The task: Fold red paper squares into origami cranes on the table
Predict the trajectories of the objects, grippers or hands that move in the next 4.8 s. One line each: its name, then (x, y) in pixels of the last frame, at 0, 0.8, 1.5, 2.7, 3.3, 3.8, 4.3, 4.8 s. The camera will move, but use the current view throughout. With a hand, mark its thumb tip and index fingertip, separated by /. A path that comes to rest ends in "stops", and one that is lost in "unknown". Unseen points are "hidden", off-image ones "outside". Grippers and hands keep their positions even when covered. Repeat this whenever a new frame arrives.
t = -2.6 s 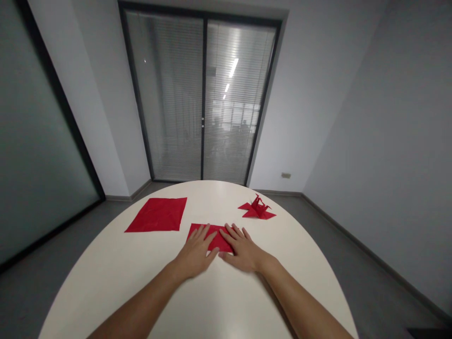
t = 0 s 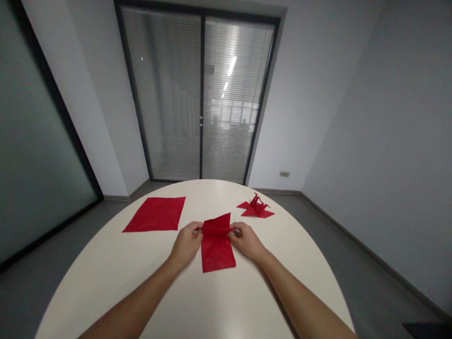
red origami paper: (218, 243) (221, 246) (216, 241) (222, 241) (216, 233) (214, 234) (215, 238) (216, 240)
left hand: (201, 233)/(208, 227) (201, 247)/(218, 244) (211, 249)/(216, 234) (215, 249)/(221, 239) (211, 244)/(216, 237) (207, 241)/(210, 241) (206, 238)/(207, 243) (204, 234)/(209, 224)
right hand: (229, 234)/(225, 234) (231, 224)/(226, 221) (219, 250)/(218, 229) (220, 245)/(223, 225) (219, 252)/(217, 231) (220, 241)/(217, 237) (223, 242)/(219, 241) (225, 233)/(224, 237)

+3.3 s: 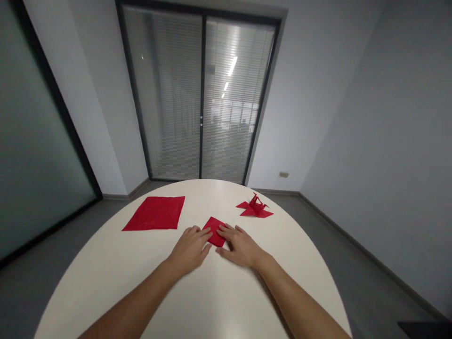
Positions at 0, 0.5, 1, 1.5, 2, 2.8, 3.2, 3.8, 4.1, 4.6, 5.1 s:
left hand: (210, 243)/(215, 236) (207, 240)/(210, 240) (205, 236)/(207, 242) (203, 233)/(209, 223) (203, 232)/(206, 221) (203, 237)/(213, 233) (203, 239)/(214, 235) (210, 246)/(215, 234) (212, 246)/(217, 235) (215, 255)/(218, 234) (204, 239)/(212, 232)
right hand: (218, 251)/(216, 230) (219, 239)/(216, 236) (222, 241)/(218, 240) (224, 232)/(223, 236) (224, 230)/(221, 224) (224, 233)/(217, 230) (219, 241)/(213, 234) (216, 249)/(221, 227) (230, 240)/(222, 228) (230, 238)/(225, 231) (232, 229)/(227, 227)

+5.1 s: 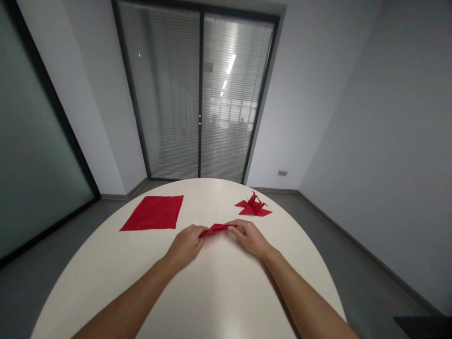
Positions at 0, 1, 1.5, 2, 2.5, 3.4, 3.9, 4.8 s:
left hand: (201, 238)/(209, 230) (211, 243)/(217, 228) (206, 224)/(203, 213) (205, 227)/(201, 216) (201, 230)/(201, 226) (207, 242)/(212, 235) (206, 246)/(213, 244) (210, 242)/(212, 244)
right hand: (229, 227)/(224, 226) (235, 224)/(230, 222) (237, 226)/(231, 229) (235, 237)/(222, 229) (233, 243)/(220, 238) (231, 237)/(224, 231) (230, 230)/(227, 227) (232, 234)/(234, 240)

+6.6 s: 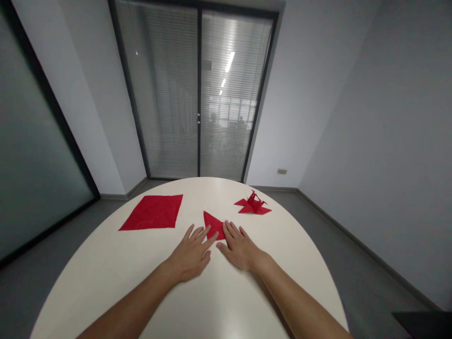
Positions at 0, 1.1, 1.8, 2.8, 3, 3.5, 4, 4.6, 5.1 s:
red origami paper: (215, 229) (211, 240) (213, 237) (214, 236) (214, 236) (214, 235) (216, 225) (210, 226) (209, 235)
left hand: (209, 251)/(218, 235) (202, 238)/(211, 238) (208, 247)/(216, 238) (208, 247)/(216, 238) (209, 245)/(215, 237) (206, 236)/(210, 236) (203, 233)/(207, 229) (196, 225)/(202, 216) (197, 229)/(203, 223)
right hand: (216, 243)/(222, 225) (225, 243)/(214, 238) (223, 240)/(217, 238) (221, 244)/(215, 240) (221, 244)/(216, 241) (222, 236)/(215, 231) (221, 229)/(229, 207) (220, 234)/(220, 211) (225, 235)/(210, 222)

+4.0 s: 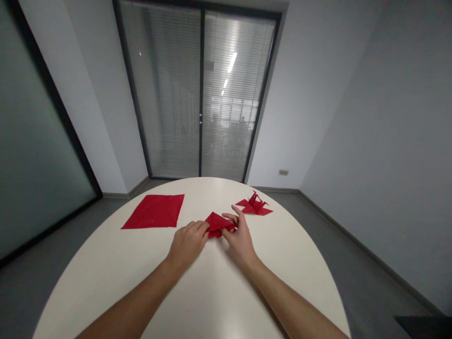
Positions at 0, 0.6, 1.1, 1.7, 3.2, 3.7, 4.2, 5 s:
red origami paper: (218, 225) (212, 226) (211, 234) (212, 236) (218, 233) (218, 232) (217, 232) (221, 245)
left hand: (205, 232)/(209, 229) (199, 224)/(204, 216) (199, 229)/(205, 222) (206, 238)/(212, 231) (209, 246)/(217, 232) (209, 248)/(217, 234) (211, 244)/(215, 232) (211, 253)/(221, 244)
right hand: (223, 229)/(231, 207) (222, 234)/(222, 211) (227, 235)/(213, 222) (220, 247)/(209, 235) (214, 248)/(221, 224) (217, 250)/(219, 227) (220, 250)/(218, 228) (223, 256)/(218, 227)

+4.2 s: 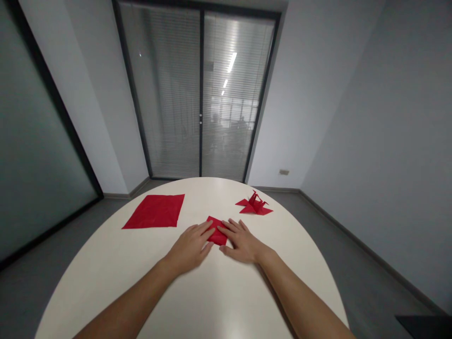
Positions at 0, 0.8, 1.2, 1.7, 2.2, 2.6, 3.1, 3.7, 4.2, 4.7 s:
red origami paper: (217, 231) (221, 243) (221, 239) (214, 230) stops
left hand: (210, 243)/(215, 231) (211, 251)/(221, 243) (209, 246)/(216, 238) (206, 241)/(212, 234) (206, 242)/(211, 234) (206, 241)/(211, 233) (206, 235)/(208, 238) (205, 232)/(206, 236) (203, 232)/(204, 237) (203, 233)/(208, 230)
right hand: (220, 248)/(218, 227) (223, 254)/(218, 226) (226, 249)/(221, 228) (227, 241)/(221, 237) (228, 240)/(223, 236) (226, 234)/(224, 237) (224, 236)/(221, 231) (225, 231)/(221, 225) stops

